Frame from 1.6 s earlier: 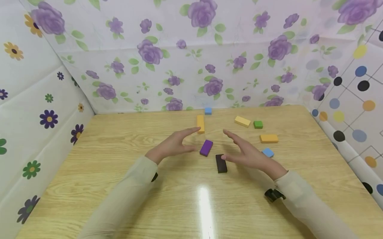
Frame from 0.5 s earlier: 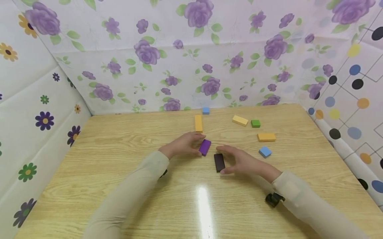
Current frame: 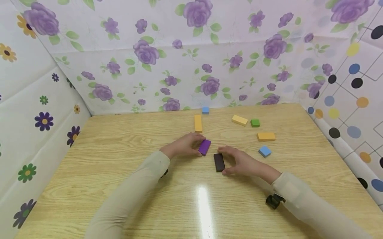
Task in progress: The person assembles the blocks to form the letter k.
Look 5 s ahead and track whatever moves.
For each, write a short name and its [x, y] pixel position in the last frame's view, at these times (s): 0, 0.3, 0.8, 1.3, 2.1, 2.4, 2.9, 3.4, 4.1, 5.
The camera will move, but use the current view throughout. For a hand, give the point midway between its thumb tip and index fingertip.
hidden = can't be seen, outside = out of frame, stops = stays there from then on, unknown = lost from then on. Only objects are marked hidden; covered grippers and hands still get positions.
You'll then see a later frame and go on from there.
black rectangular block: [219, 163] [219, 163] [219, 164] [216, 164] [209, 165] [206, 166] [204, 166] [204, 167] stops
right hand: [217, 160] [217, 160] [216, 161] [213, 162] [207, 163] [204, 163] [202, 163] [201, 164] stops

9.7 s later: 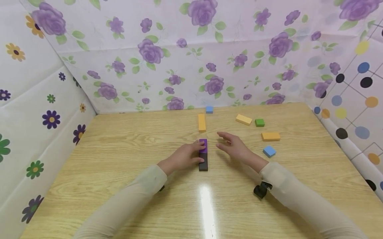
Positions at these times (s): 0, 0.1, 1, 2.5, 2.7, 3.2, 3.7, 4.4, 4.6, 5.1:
right hand: [215, 137] [214, 137] [205, 121] [200, 121] [200, 121] [199, 122] [199, 124] [201, 127] stops

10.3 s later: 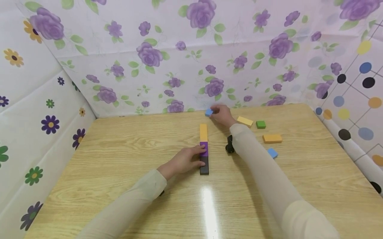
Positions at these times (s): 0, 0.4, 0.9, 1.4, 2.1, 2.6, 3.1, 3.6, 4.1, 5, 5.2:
small blue square block: [209, 113] [207, 114] [207, 117] [205, 118] [204, 120] stops
right hand: [208, 112] [206, 113] [206, 115] [204, 117] stops

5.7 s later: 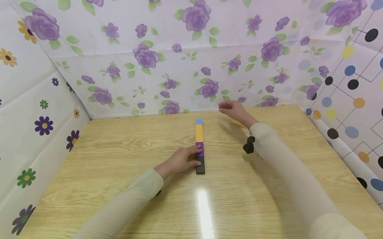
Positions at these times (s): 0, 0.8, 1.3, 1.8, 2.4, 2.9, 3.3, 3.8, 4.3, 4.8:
pale yellow rectangular block: [240, 121] [240, 121] [238, 122] [237, 122] [237, 122] [235, 122] [233, 124] [232, 126] [228, 128] [222, 134]
right hand: [216, 108] [232, 113] [235, 118] [233, 121] [232, 121] [231, 121] [229, 122] [228, 124] [224, 127] [218, 132]

